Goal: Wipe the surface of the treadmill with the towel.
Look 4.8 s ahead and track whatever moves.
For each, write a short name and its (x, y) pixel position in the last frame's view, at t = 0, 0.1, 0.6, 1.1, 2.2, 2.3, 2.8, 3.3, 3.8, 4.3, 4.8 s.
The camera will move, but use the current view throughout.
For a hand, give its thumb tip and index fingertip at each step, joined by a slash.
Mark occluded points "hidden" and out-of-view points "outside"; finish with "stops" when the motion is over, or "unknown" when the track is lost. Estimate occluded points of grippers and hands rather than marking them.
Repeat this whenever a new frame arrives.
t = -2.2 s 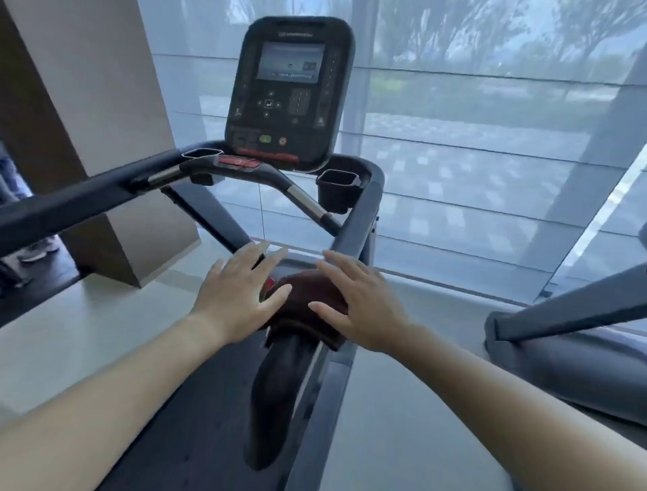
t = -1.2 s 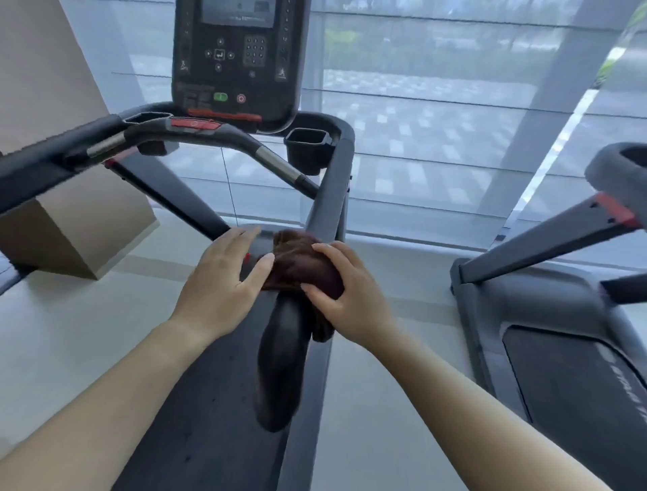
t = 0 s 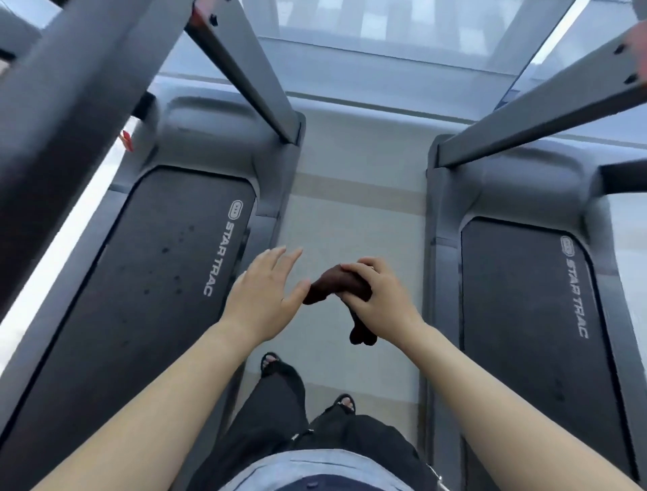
brown towel: (344, 291) (332, 271) (284, 194) (268, 208) (226, 215) (225, 215) (221, 204) (223, 197) stops
left hand: (307, 275)/(298, 242) (295, 253)/(286, 224) (252, 188)/(244, 173) (249, 216)/(242, 207) (221, 225)/(213, 218) (218, 223)/(210, 217) (213, 217)/(204, 211) (219, 210)/(209, 202) (218, 209)/(209, 202) (219, 210)/(210, 202) (206, 209)/(196, 202)
right hand: (341, 290)/(340, 267) (328, 271)/(326, 251) (279, 192)/(276, 180) (265, 209)/(261, 201) (230, 226)/(224, 212) (227, 225)/(222, 212) (220, 205)/(219, 195) (220, 201)/(215, 191) stops

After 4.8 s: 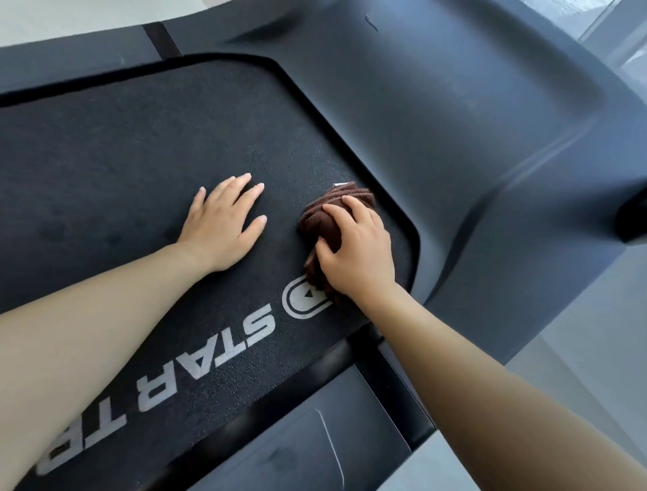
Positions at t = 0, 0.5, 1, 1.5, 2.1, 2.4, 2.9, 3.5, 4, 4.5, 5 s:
brown towel: (334, 233) (280, 151) (266, 136) (241, 101) (238, 150) (212, 117) (204, 125) (207, 140) (221, 208) (197, 266) (189, 313)
left hand: (261, 216)/(258, 181) (233, 174)/(217, 140) (233, 174)/(220, 140) (207, 138)/(186, 108) (159, 151)/(156, 124) (154, 150)/(149, 123) (154, 151)/(149, 123) (155, 151)/(148, 125) (158, 227)/(154, 191) (124, 331)/(122, 282) (124, 332)/(118, 280)
right hand: (321, 239)/(325, 205) (265, 149)/(267, 123) (249, 139)/(250, 112) (222, 93)/(228, 71) (221, 154)/(222, 123) (192, 112)/(198, 88) (186, 115)/(189, 95) (191, 140)/(192, 116) (204, 209)/(201, 178) (173, 269)/(182, 233) (165, 320)/(172, 274)

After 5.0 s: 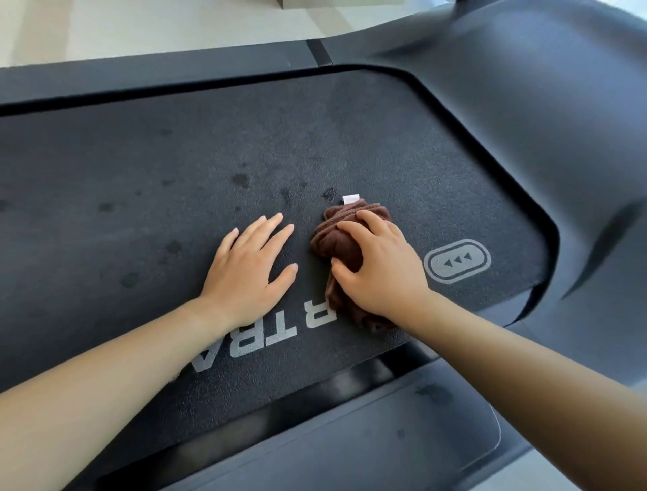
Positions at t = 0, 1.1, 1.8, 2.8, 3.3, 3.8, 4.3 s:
brown towel: (349, 258) (316, 98) (309, 195) (283, 147) (279, 104) (284, 198) (268, 292)
left hand: (294, 263)/(291, 222) (270, 139)/(261, 115) (259, 158)/(257, 137) (229, 136)/(218, 114) (228, 137)/(220, 114) (222, 161)/(217, 141) (185, 252)/(194, 219)
right hand: (332, 258)/(337, 223) (305, 87)/(312, 72) (292, 192)/(299, 163) (267, 134)/(276, 120) (265, 93)/(273, 78) (266, 197)/(274, 170) (247, 296)/(256, 256)

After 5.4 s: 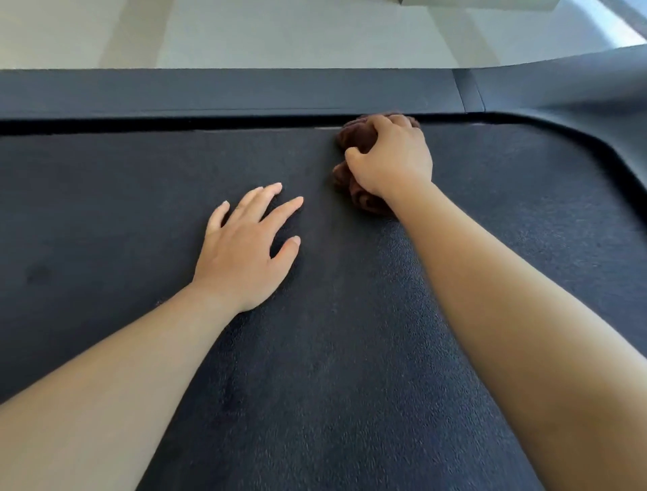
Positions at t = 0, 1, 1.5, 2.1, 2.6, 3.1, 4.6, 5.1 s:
brown towel: (369, 162) outside (305, 368) (337, 172) (319, 250) outside (279, 198) (153, 475)
left hand: (292, 236)/(299, 196) outside/(175, 467) (247, 296)/(254, 244) (251, 250)/(257, 203) (251, 247)/(256, 206) (118, 422)/(153, 359) (201, 216)/(208, 178) (92, 382)/(117, 313)
right hand: (352, 146)/(369, 123) outside (275, 357)/(302, 305) (318, 153)/(339, 136) (295, 241)/(320, 199) outside (254, 187)/(276, 162) (112, 476)/(156, 398)

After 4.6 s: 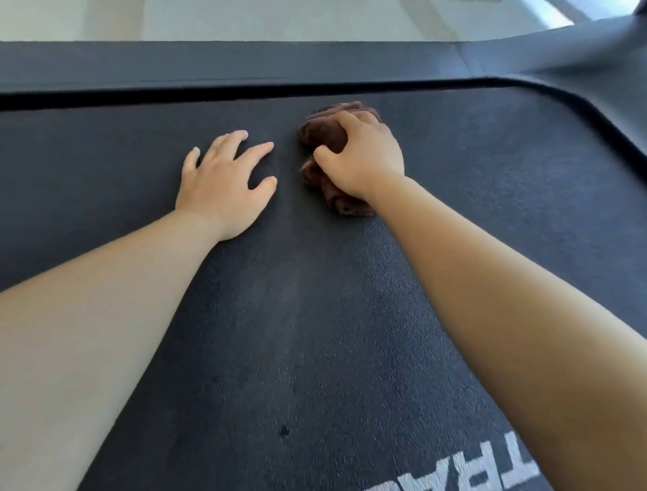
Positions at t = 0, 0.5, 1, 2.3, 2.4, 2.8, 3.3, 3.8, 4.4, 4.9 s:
brown towel: (337, 155) (307, 381) outside (270, 136) (270, 156) (248, 337) (223, 399) (223, 210) (221, 156) (183, 431)
left hand: (270, 174)/(268, 140) (218, 321)/(222, 261) (180, 412)/(188, 337) (193, 203)/(199, 165) (191, 205)/(198, 165) (177, 251)/(174, 206) (111, 374)/(125, 308) (142, 213)/(131, 165) (141, 211)/(133, 166) (77, 383)/(81, 311)
right hand: (319, 143)/(330, 122) (277, 383)/(297, 317) outside/(269, 454) (247, 120)/(268, 101) (246, 142)/(266, 120) (208, 335)/(233, 283) (177, 399)/(204, 334) (189, 193)/(216, 166) (191, 145)/(212, 116) (140, 454)/(169, 361)

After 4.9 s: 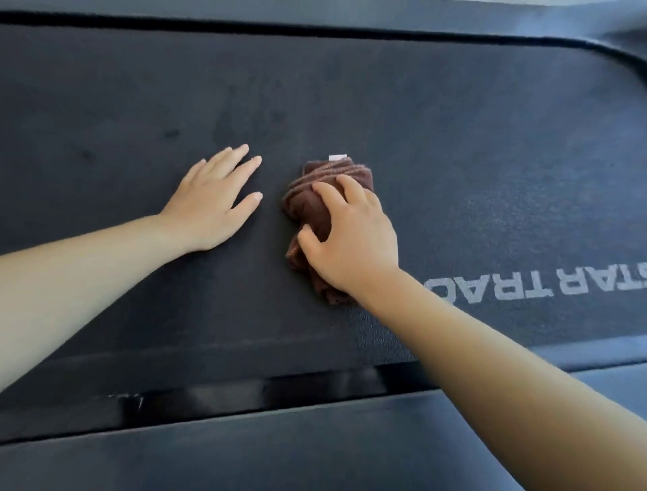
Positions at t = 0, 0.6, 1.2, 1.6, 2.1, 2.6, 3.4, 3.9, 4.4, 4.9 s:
brown towel: (323, 223) (309, 256) (294, 84) (293, 70) (279, 205) (251, 226) (250, 69) (243, 123) (151, 303) (144, 223)
left hand: (257, 192)/(256, 154) (242, 225)/(242, 182) (241, 108)/(241, 81) (239, 107)/(242, 81) (200, 192)/(201, 156) (159, 246)/(177, 206) (193, 112)/(202, 84) (194, 108)/(199, 84) (34, 298)/(84, 248) (22, 318)/(66, 264)
right hand: (303, 224)/(317, 182) (285, 254)/(297, 210) (275, 65)/(290, 51) (275, 56)/(289, 37) (255, 206)/(264, 168) (229, 224)/(238, 186) (230, 55)/(245, 39) (223, 117)/(239, 88) (134, 318)/(150, 261) (117, 228)/(135, 184)

